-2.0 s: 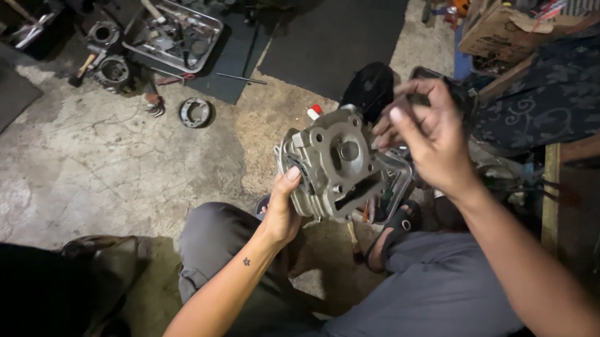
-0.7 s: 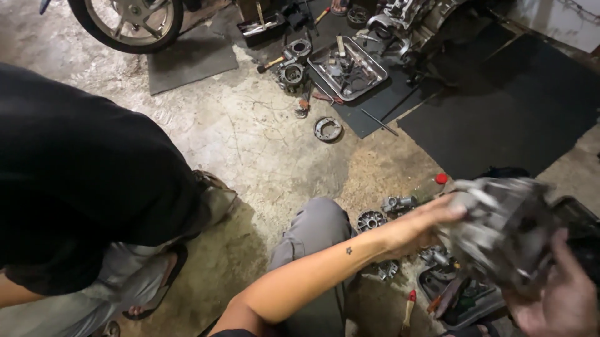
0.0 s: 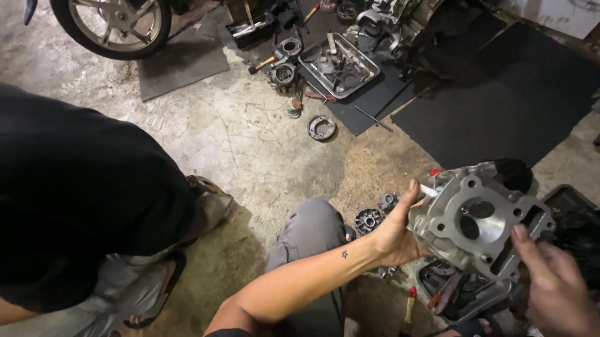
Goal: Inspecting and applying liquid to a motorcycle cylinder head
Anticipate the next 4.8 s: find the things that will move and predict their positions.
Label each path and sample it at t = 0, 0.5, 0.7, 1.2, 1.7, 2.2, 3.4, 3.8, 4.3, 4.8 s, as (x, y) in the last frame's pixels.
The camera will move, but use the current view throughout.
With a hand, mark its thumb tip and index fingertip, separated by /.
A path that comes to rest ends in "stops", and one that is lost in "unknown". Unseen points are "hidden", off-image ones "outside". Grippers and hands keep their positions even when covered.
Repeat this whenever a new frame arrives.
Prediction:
silver motorcycle cylinder head: (480, 223) (467, 227) (461, 225) (440, 212) (453, 228) (455, 234) (451, 237) (450, 235) (450, 235) (445, 234)
small brown piece of sandpaper: hidden hidden hidden (554, 235) (470, 237) (465, 236) hidden hidden hidden hidden
white cigarette: (427, 191) hidden hidden hidden hidden (405, 196) (409, 200) (406, 198) (406, 197) (409, 193)
left hand: (412, 183)/(458, 198) (417, 182)/(447, 190) (418, 180)/(442, 189) (396, 178)/(419, 178) (412, 191)/(433, 198) (418, 198)/(428, 211) (423, 203)/(432, 203) (421, 201)/(428, 197) (420, 201)/(427, 214) (417, 197)/(428, 209)
right hand: (523, 233)/(502, 254) (503, 246)/(483, 264) (494, 247)/(493, 283) (540, 244)/(554, 210) (479, 249)/(477, 230) (474, 257)/(467, 232) (478, 262)/(464, 241) (474, 266)/(458, 242) (476, 270)/(459, 240) (499, 250)/(484, 245)

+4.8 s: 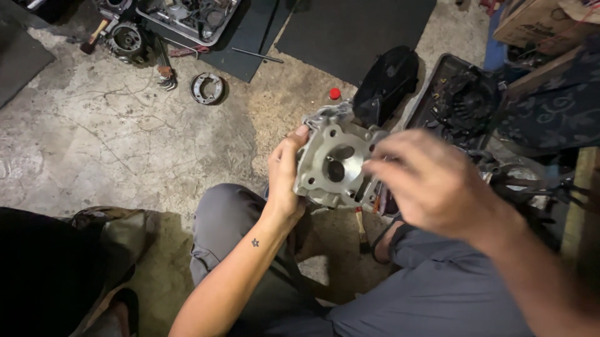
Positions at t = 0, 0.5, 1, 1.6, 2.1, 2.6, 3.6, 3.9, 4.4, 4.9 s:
silver motorcycle cylinder head: (341, 159) (333, 150) (354, 134) (360, 158) (342, 149) stops
small brown piece of sandpaper: hidden hidden hidden hidden hidden (343, 164) hidden hidden (355, 157) (358, 157)
white cigarette: (290, 133) (290, 127) (289, 120) (288, 147) (286, 171) (285, 168) (287, 166) (287, 164) stops
left hand: (299, 134)/(319, 139) (272, 117)/(302, 117) (290, 158)/(308, 114) (323, 172)/(339, 148) (317, 176)/(313, 118) (313, 170)/(309, 118) (315, 163)/(309, 117) (316, 161)/(314, 120) (325, 158)/(321, 125) (319, 155)/(316, 120)
right hand: (388, 157)/(374, 158) (383, 157)/(386, 164) (403, 135)/(406, 161) (404, 157)/(406, 172) (390, 171)/(387, 166) (355, 181)/(344, 167) (350, 179)/(343, 169) (356, 167)/(353, 160) (358, 166)/(359, 144) (362, 165)/(363, 155)

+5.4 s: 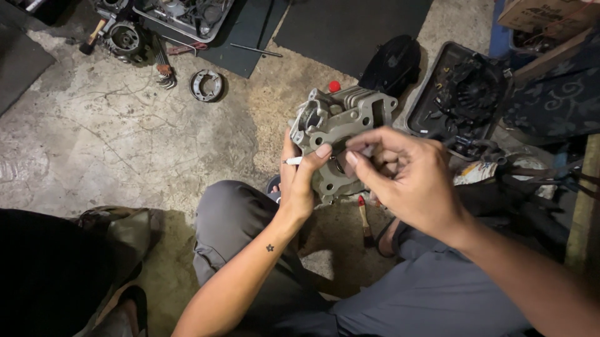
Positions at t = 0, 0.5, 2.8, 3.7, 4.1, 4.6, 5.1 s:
silver motorcycle cylinder head: (343, 144) (341, 144) (337, 146) (335, 141) (348, 122) (355, 136) (354, 145)
small brown piece of sandpaper: (351, 158) (350, 157) hidden hidden hidden (366, 189) (353, 168)
white cigarette: (292, 161) (291, 161) (286, 155) (274, 151) (280, 146) (288, 138) (290, 154)
left hand: (322, 155)/(315, 117) (319, 156)/(313, 115) (309, 149)/(309, 131) (297, 146)/(300, 120) (303, 115)/(331, 107) (314, 138)/(328, 129) (317, 156)/(329, 112)

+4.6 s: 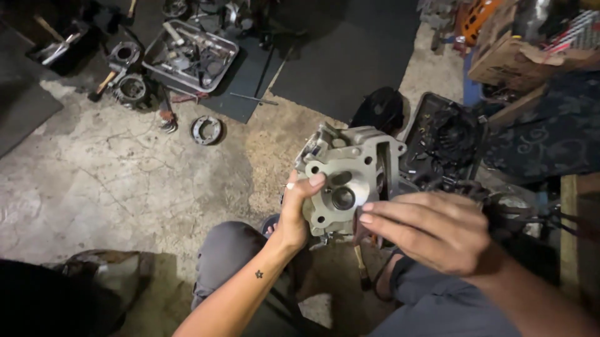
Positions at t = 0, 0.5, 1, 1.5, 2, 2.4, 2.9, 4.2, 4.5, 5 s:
small brown piece of sandpaper: (361, 227) (349, 210) (348, 204) (348, 203) (349, 203) (345, 206) (346, 209) (347, 204) (347, 206) (351, 198)
white cigarette: (290, 185) (292, 199) stops
left hand: (313, 185)/(325, 177) (317, 201)/(325, 163) (320, 199)/(321, 158) (318, 198)/(322, 160) (317, 197)/(324, 163) (317, 196)/(325, 164) (316, 197)/(331, 177) (318, 200)/(320, 162) stops
right hand: (377, 229)/(368, 218) (363, 223)/(354, 207) (355, 223)/(346, 212) (355, 222)/(346, 207) (357, 225)/(346, 210) (353, 220)/(344, 213) (352, 230)/(343, 214) (354, 221)/(346, 212) (354, 228)/(344, 210) (354, 220)/(345, 215)

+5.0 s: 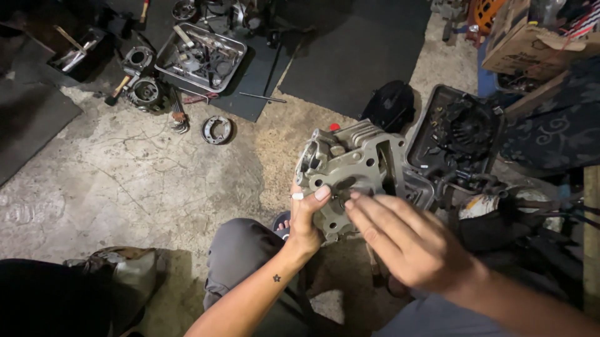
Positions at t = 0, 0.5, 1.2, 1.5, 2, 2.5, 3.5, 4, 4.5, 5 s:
small brown piece of sandpaper: (356, 195) (351, 201) (353, 205) (355, 197) (352, 197) (364, 186) (355, 179) (353, 195) stops
white cigarette: (297, 196) (299, 196) (299, 197) (298, 196) (298, 194) (302, 193) (308, 190) (314, 190) (308, 191) (305, 193)
left hand: (324, 197)/(322, 155) (323, 197)/(323, 157) (323, 197)/(324, 157) (324, 197)/(324, 158) (323, 194)/(327, 158) (314, 170)/(345, 166) (329, 173)/(332, 164) (338, 176)/(327, 158) (328, 174)/(321, 150) (326, 177)/(323, 153)
right hand: (359, 217)/(351, 212) (361, 221)/(352, 209) (357, 217)/(349, 212) (356, 219)/(348, 213) (360, 224)/(350, 205) (374, 197)/(366, 179) (359, 189)/(355, 171) (355, 201)/(349, 189) stops

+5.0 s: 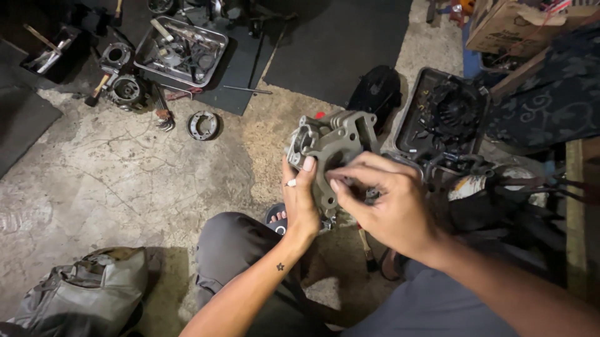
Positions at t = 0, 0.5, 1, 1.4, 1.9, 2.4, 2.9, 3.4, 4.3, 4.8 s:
silver motorcycle cylinder head: (333, 164) (337, 165) (335, 162) (334, 164) (345, 169) (344, 172) (349, 175) stops
small brown piece of sandpaper: (337, 178) (336, 185) (339, 168) (337, 182) (344, 156) (345, 155) (355, 162) (348, 164) stops
left hand: (311, 166)/(308, 142) (314, 165)/(313, 144) (308, 162)/(316, 142) (312, 165)/(311, 141) (304, 155)/(331, 153) (305, 152)/(326, 146) (312, 156)/(336, 150) (316, 157)/(342, 157) (315, 157)/(339, 153) (316, 157)/(335, 152)
right hand: (339, 184)/(332, 172) (340, 191)/(333, 180) (341, 174)/(334, 161) (341, 186)/(332, 174) (365, 157)/(348, 151) (362, 159)/(342, 155) (351, 170)/(352, 155) (343, 168)/(349, 158) stops

